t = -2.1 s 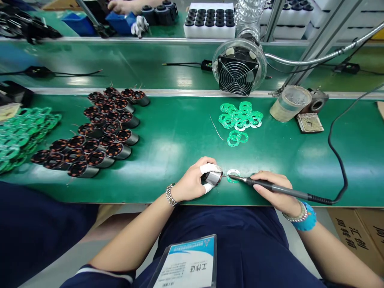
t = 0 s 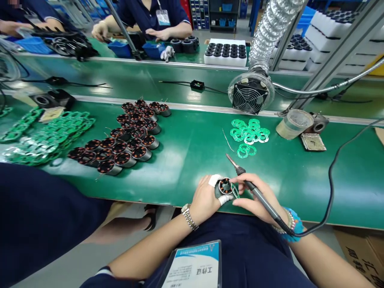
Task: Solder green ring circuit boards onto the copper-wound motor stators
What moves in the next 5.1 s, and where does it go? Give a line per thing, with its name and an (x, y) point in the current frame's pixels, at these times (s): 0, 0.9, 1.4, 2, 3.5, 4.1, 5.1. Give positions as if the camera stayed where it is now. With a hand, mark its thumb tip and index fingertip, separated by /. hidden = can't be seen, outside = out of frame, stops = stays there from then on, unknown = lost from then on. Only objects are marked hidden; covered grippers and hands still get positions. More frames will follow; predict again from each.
soldering iron: (255, 191) (241, 186) (244, 183) (240, 186) (249, 189) (243, 188) (236, 188)
green ring circuit board: (235, 190) (227, 185) (228, 186) (227, 185) (227, 185) (228, 184) (224, 184)
left hand: (230, 195)/(224, 180) (213, 193)/(219, 178) (227, 188)/(223, 187) (222, 186)/(218, 185) (222, 184)/(219, 183) (223, 197)/(228, 196) (223, 189)/(220, 188)
right hand: (232, 202)/(233, 181) (226, 196)/(222, 178) (228, 189)/(226, 176) (228, 185)/(224, 178) (237, 191)/(229, 183) (230, 192)/(226, 180) (225, 184)/(219, 179)

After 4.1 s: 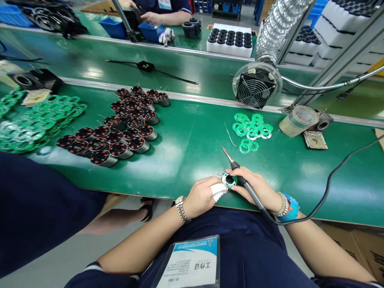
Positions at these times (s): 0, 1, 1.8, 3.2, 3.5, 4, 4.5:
soldering iron: (246, 184) (239, 184) (270, 208) (250, 188) (251, 189) (243, 195) (276, 212)
copper-wound motor stator: (229, 181) (221, 182) (223, 181) (231, 182) (234, 184) (228, 185) (229, 182)
green ring circuit board: (230, 179) (221, 179) (223, 179) (231, 180) (234, 182) (228, 182) (229, 180)
left hand: (224, 193)/(229, 192) (226, 185)/(222, 183) (224, 185)/(220, 184) (224, 189)/(222, 186) (232, 186)/(228, 187) (230, 186)/(226, 187) (228, 187)/(225, 186)
right hand: (233, 187)/(229, 175) (228, 180)/(222, 175) (251, 201)/(241, 196) (233, 189)/(236, 176) (234, 187)/(235, 176) (234, 187)/(227, 185) (257, 206)/(247, 199)

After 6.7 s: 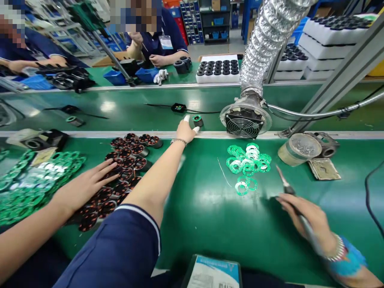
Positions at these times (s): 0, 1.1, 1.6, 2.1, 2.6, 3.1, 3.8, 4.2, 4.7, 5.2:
soldering iron: (298, 210) (254, 255) (253, 256) (295, 277) (288, 268) (287, 266) (287, 268) (293, 269) (276, 262) (238, 267)
copper-wound motor stator: (197, 122) (154, 180) stops
green ring circuit board: (197, 119) (151, 179) stops
copper-wound motor stator: (123, 209) (123, 209) (215, 261) (218, 250) (221, 249) (222, 248) (223, 247) (222, 247) (226, 253) (217, 263)
green ring circuit board: hidden (242, 234) (241, 237) (241, 236) (241, 236) (241, 236) (241, 236) (241, 236) (245, 240) (224, 240)
left hand: (198, 129)/(188, 116) (209, 257)/(207, 221) (217, 260)/(219, 239) (216, 256)/(222, 236) (221, 255)/(226, 235) (223, 255)/(226, 233) (223, 254)/(226, 233) (223, 254)/(226, 232) (228, 257)/(227, 231) (223, 249)/(221, 228)
right hand: (281, 204)/(277, 197) (240, 249)/(237, 236) (237, 247)/(234, 237) (271, 261)/(262, 245) (266, 260)/(260, 252) (265, 256)/(260, 248) (265, 258)/(260, 251) (271, 257)/(266, 245) (256, 247)/(254, 240) (220, 265)/(215, 245)

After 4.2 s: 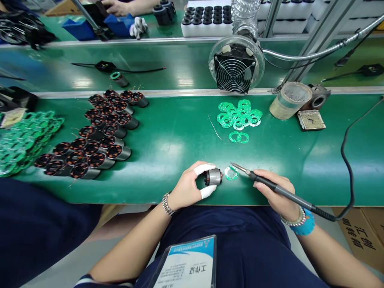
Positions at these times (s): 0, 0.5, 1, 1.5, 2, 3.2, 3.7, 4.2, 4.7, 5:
soldering iron: (274, 186) (259, 180) (226, 185) (227, 178) (228, 179) (247, 197) (247, 190) (233, 180) (232, 187) (231, 192)
green ring circuit board: (231, 173) (234, 171) (216, 177) stops
left hand: (214, 185)/(217, 169) (219, 187)/(218, 168) (215, 185)/(213, 169) (201, 176)/(205, 175) (209, 181)/(206, 179) (207, 179)/(205, 179) (207, 178)/(204, 177) (207, 183)/(206, 177) (211, 190)/(210, 188) (212, 187)/(207, 183)
right hand: (256, 182)/(253, 174) (243, 173)/(241, 166) (211, 187)/(206, 171) (211, 187)/(206, 171) (211, 190)/(207, 168) (231, 193)/(220, 189) (230, 188)/(220, 182) (218, 185)/(213, 171) (218, 185)/(214, 172) (218, 186)/(210, 179)

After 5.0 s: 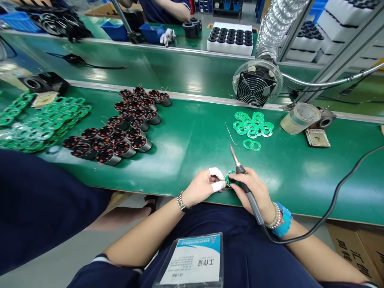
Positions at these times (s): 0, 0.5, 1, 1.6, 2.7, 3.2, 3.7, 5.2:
soldering iron: (248, 192) (241, 189) (270, 201) (273, 208) (250, 192) (247, 191) (270, 206) (282, 211)
copper-wound motor stator: (231, 180) (227, 180) (228, 178) (229, 178) (240, 183) (234, 186) (233, 182) (231, 178)
green ring circuit board: (231, 178) (227, 177) (229, 176) (229, 176) (240, 181) (234, 183) (233, 180) (232, 177)
left hand: (228, 186)/(223, 182) (229, 187)/(226, 185) (229, 184)/(225, 184) (228, 183)/(225, 184) (232, 187)/(231, 187) (231, 188)/(228, 188) (228, 188)/(225, 186) (226, 187)/(224, 182)
right hand: (234, 185)/(230, 178) (232, 184)/(225, 178) (252, 196)/(246, 185) (253, 200)/(243, 195) (236, 188)/(236, 175) (236, 183)/(228, 178) (249, 198)/(244, 189) (261, 206)/(251, 200)

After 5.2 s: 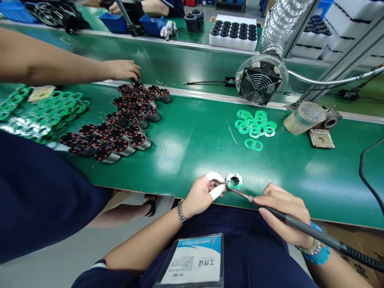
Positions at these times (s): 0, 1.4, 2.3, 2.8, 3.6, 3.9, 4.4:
soldering iron: (285, 218) (272, 157) (255, 191) (255, 188) (284, 203) (281, 200) (280, 199)
copper-wound motor stator: (233, 183) (176, 83) stops
green ring circuit board: (234, 182) (175, 80) stops
copper-wound motor stator: hidden hidden (217, 179) (221, 180) (222, 184) stops
green ring circuit board: hidden (260, 148) (244, 181) stops
left hand: (226, 189)/(225, 184) (165, 116)/(155, 107) (220, 192)/(210, 166) (226, 191)/(223, 172) (221, 193)/(232, 178) stops
right hand: (263, 211)/(253, 205) (269, 156)/(265, 147) (246, 188)/(241, 178) (244, 182)/(240, 173) (267, 195)/(261, 186) (264, 195)/(259, 191) (263, 194)/(259, 190)

